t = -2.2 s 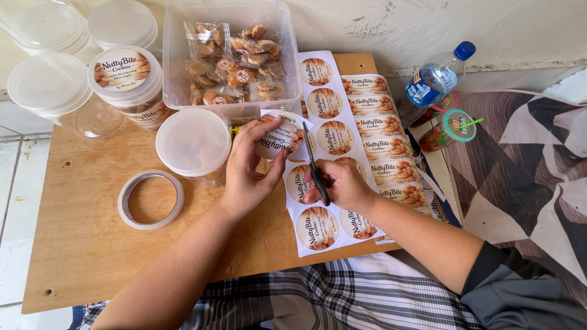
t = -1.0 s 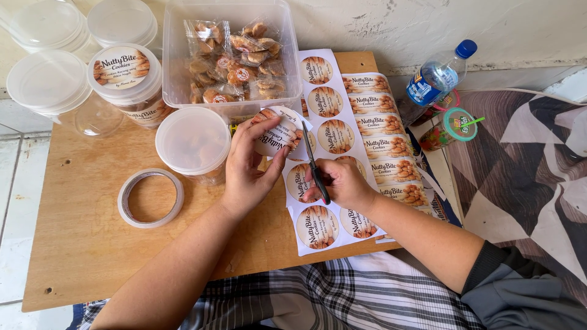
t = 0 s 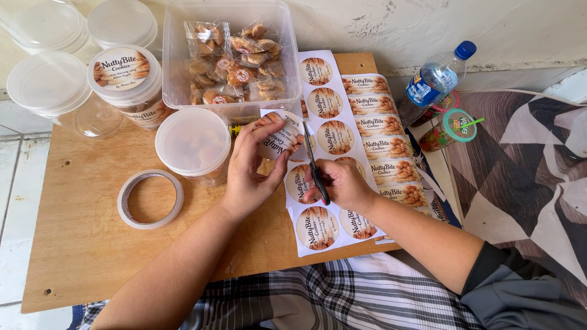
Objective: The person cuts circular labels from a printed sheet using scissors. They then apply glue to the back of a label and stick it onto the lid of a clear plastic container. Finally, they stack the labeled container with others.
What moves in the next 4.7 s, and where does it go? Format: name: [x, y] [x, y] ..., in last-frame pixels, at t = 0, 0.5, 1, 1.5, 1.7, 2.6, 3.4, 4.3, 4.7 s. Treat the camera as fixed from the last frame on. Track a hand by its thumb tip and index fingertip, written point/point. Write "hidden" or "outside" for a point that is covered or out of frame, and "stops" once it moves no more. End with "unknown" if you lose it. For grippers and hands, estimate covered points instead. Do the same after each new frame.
round NuttyBite label: [280, 135] [278, 133] [280, 136] [279, 134] [279, 133] [280, 136] [274, 137] [276, 147] [276, 162]
black and pink scissors: [314, 166] [313, 166] [313, 167] [314, 166] [313, 166] [314, 167] [316, 160] [307, 135] [319, 141]
left hand: [285, 150]/[278, 121] [282, 150]/[275, 122] [284, 153]/[280, 125] [282, 151]/[278, 123] [284, 150]/[277, 121] [285, 150]/[279, 123] [280, 154]/[262, 116] [272, 152]/[266, 144] [272, 158]/[265, 161]
right hand: [300, 196]/[306, 181] [300, 197]/[306, 183] [300, 197]/[307, 182] [300, 196]/[307, 182] [300, 196]/[306, 183] [300, 199]/[305, 183] [304, 189]/[315, 165] [294, 151]/[309, 144] [324, 162]/[330, 133]

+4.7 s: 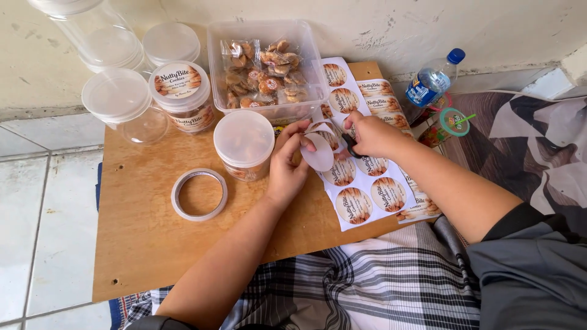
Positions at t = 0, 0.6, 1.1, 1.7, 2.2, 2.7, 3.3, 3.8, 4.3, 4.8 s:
round NuttyBite label: [316, 152] [316, 193] [303, 179] [311, 176] [314, 180] [315, 179] [315, 175] [311, 175] stops
black and pink scissors: [344, 137] [352, 140] [358, 142] stops
yellow glue stick: [281, 129] [281, 129] [294, 139] [346, 143] [332, 163] [338, 162] [325, 153] [321, 163] [319, 161] [313, 163]
white glue stick cap: hidden hidden [280, 138] [321, 142] [308, 171] [306, 171] [306, 188] [300, 194] [303, 207] [304, 206]
sheet of round labels: [356, 147] [363, 149] [369, 147] [373, 143] stops
left hand: [312, 149]/[308, 151] [302, 185]/[315, 188] [303, 177]/[308, 164] [304, 181]/[319, 156] [316, 177]/[310, 168] [315, 175]/[306, 171] [313, 193]/[311, 188] [306, 195]/[298, 194] [307, 209]/[294, 210] [307, 210]/[295, 209]
right hand: [348, 155]/[351, 130] [306, 143]/[296, 143] [297, 146]/[300, 136] [341, 151]/[336, 138] [326, 171]/[320, 159] [329, 169]/[324, 159] [317, 163]/[317, 152] [313, 175]/[314, 165] [312, 173]/[313, 164] [304, 174]/[305, 163]

